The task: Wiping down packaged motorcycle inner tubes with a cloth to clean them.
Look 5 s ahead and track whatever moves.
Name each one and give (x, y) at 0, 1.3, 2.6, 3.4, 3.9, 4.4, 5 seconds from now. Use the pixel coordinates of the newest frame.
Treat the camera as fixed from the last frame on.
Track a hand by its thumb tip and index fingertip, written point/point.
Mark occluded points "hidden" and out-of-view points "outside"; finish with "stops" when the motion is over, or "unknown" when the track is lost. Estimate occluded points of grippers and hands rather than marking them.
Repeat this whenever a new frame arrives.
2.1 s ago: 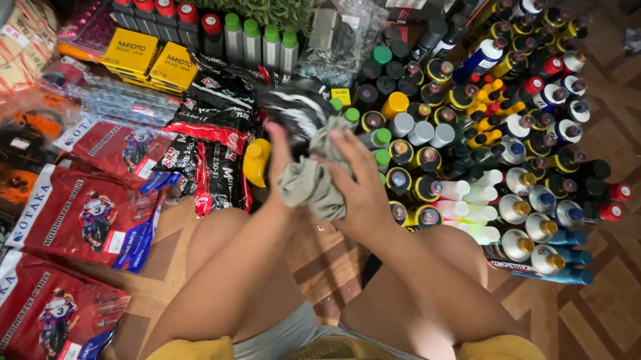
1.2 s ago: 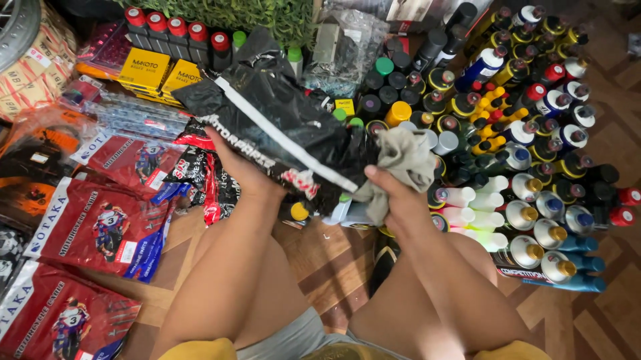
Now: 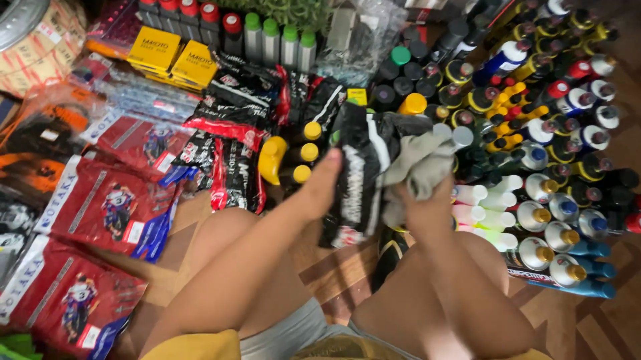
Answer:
grey cleaning cloth: (419, 167) (457, 181) (450, 159) (362, 183) (360, 128) (341, 162) (344, 177)
black and red inner tube packet: (361, 175) (251, 87) (238, 78) stops
black and red inner tube packet: (293, 97) (293, 97) (320, 54) (363, 100) (361, 193) (352, 100) (365, 112)
left hand: (330, 148)/(357, 150) (261, 116)/(273, 85) (316, 68)/(297, 36) (320, 101)/(364, 104) (343, 124)/(367, 119) (311, 113)/(356, 120) (330, 121)/(349, 119)
right hand: (397, 181)/(424, 151) (460, 179)/(458, 166) (472, 152)/(462, 142) (329, 241)/(341, 181) (387, 107)/(380, 80) (334, 184)/(358, 136) (346, 189)/(358, 151)

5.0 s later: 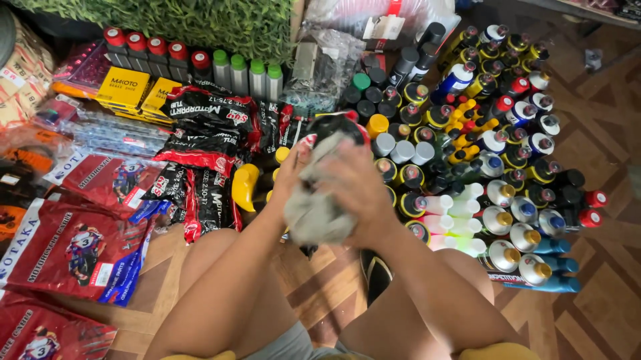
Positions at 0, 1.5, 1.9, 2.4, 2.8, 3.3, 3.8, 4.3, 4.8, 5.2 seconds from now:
grey cleaning cloth: (319, 200) (345, 179) (505, 105) (451, 131) (509, 117) (333, 195) (372, 149) (450, 139) (428, 140) (459, 133)
black and red inner tube packet: (334, 138) (337, 243) (356, 214) (375, 192) (362, 192) (292, 119) (264, 128) (393, 127) (365, 211) (374, 200)
left hand: (302, 148)/(321, 144) (347, 203)/(356, 193) (348, 179)/(367, 179) (339, 194)/(347, 154) (340, 183)/(347, 173) (266, 136)/(296, 130) (223, 127)/(252, 107) (281, 139)/(328, 141) (353, 220)/(357, 179) (347, 220)/(352, 177)
right hand: (321, 211)/(329, 175) (344, 202)/(354, 162) (476, 122)/(502, 109) (413, 148)/(439, 119) (463, 134)/(501, 118) (343, 222)/(342, 180) (365, 172)/(357, 166) (430, 147)/(421, 134) (395, 170)/(411, 140) (431, 165)/(448, 124)

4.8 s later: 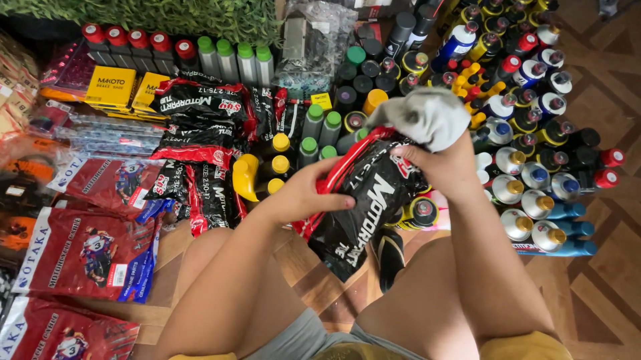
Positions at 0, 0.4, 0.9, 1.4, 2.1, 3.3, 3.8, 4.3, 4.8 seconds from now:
grey cleaning cloth: (426, 117) (459, 106) (459, 103) (520, 95) (392, 139) (407, 111) (465, 126) (420, 179) (407, 179)
black and red inner tube packet: (361, 200) (370, 188) (367, 160) (359, 148) (308, 112) (364, 200) (336, 197) (202, 112) (205, 122)
left hand: (351, 208)/(355, 165) (346, 209)/(349, 163) (342, 187)/(336, 145) (335, 165)/(331, 138) (288, 136)/(288, 119) (371, 203)/(368, 164) (344, 210)/(351, 161) (211, 141)/(229, 112) (204, 153)/(216, 110)
right hand: (392, 152)/(406, 119) (430, 144)/(446, 97) (422, 126)/(443, 87) (458, 131)/(462, 124) (398, 131)/(385, 125) (393, 137)/(393, 123) (490, 111)/(478, 97) (418, 194)/(423, 170) (406, 193)/(406, 169)

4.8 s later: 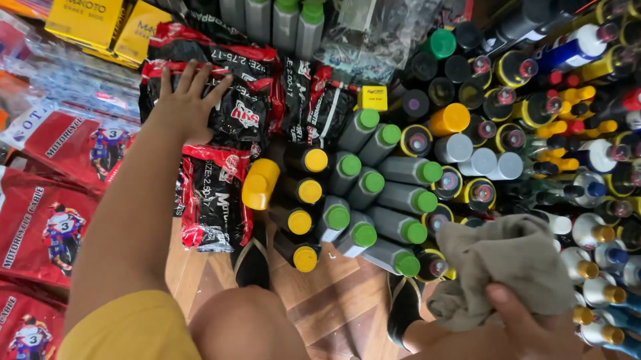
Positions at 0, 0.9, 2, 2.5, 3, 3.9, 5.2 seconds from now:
grey cleaning cloth: (501, 268) (574, 304) outside (496, 267) (528, 188) (525, 214) (549, 204)
black and red inner tube packet: (212, 105) (199, 111) stops
black and red inner tube packet: (296, 98) (292, 88) (587, 296) (443, 236) (456, 280) (438, 263) (474, 350)
left hand: (207, 133)/(228, 74) (299, 105)/(311, 88) (491, 275)/(576, 214) (408, 182)/(454, 152) (458, 217)/(461, 170) (441, 255)/(420, 175) outside/(482, 274)
right hand: (493, 288)/(500, 251) (560, 305)/(560, 262) outside (492, 342)/(501, 259) (513, 223)/(536, 163) (498, 237)/(525, 205) (547, 229)/(586, 196)

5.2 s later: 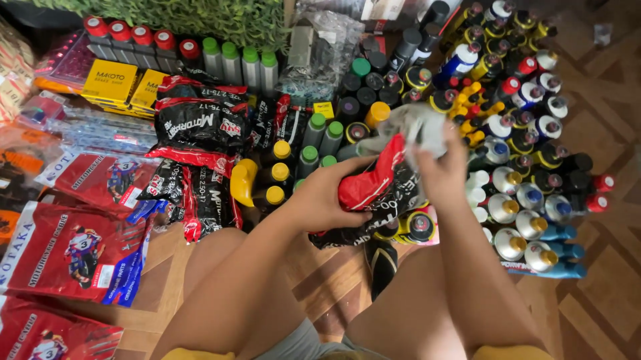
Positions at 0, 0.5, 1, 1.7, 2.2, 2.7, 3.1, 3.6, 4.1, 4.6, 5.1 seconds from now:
grey cleaning cloth: (416, 130) (442, 133) (466, 117) (411, 135) (358, 198) (467, 181) (347, 169) (419, 162) (430, 147) (469, 138) (349, 158)
black and red inner tube packet: (373, 195) (367, 161) (374, 168) (353, 147) (303, 118) (303, 123) (315, 128) (342, 127) (325, 120) (316, 117) (300, 111)
left hand: (366, 220)/(374, 159) (351, 202)/(345, 140) (360, 206)/(357, 148) (349, 171)/(341, 121) (304, 120)/(289, 102) (279, 112)/(288, 104) (306, 128)/(330, 130) (291, 126)/(322, 112) (271, 110)/(286, 99) (282, 122)/(273, 117) (260, 104)/(290, 96)
right hand: (420, 146)/(431, 120) (452, 139)/(447, 119) (459, 126)/(483, 100) (402, 159)/(397, 144) (352, 190)/(352, 172) (407, 178)/(400, 172) (362, 190)/(347, 167) (442, 153)/(427, 139) (441, 136)/(439, 118) (440, 141)/(456, 111) (371, 183)/(342, 164)

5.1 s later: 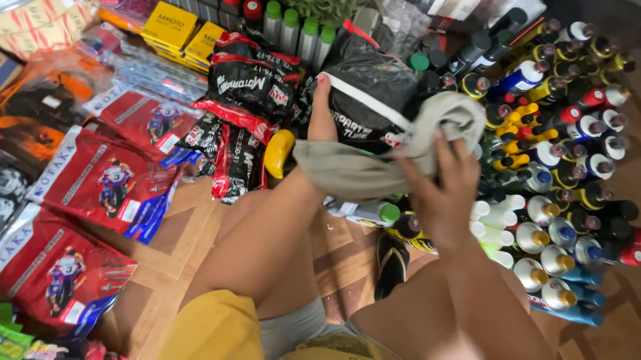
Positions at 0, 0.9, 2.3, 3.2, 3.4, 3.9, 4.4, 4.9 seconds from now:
grey cleaning cloth: (406, 150) (416, 185) (433, 173) (455, 215) (454, 206) (430, 187) (463, 164) (460, 151)
black and red inner tube packet: (366, 92) (191, 109) (221, 138) stops
black and red inner tube packet: (310, 93) (310, 93) (310, 93) (307, 94) (308, 86) (313, 77) (448, 142) (415, 141)
left hand: (325, 75)/(355, 75) (221, 144)/(221, 108) (293, 106)/(298, 89) (316, 100)/(314, 100) (314, 94)/(314, 94) (321, 58)/(319, 56) (420, 187)/(427, 183) (393, 117)/(386, 95)
right hand: (420, 181)/(399, 155) (433, 177)/(438, 163) (453, 166)/(462, 140) (481, 209)/(473, 193) (480, 191)/(467, 178) (465, 165)/(443, 156) (463, 138)/(434, 120) (464, 151)/(466, 110)

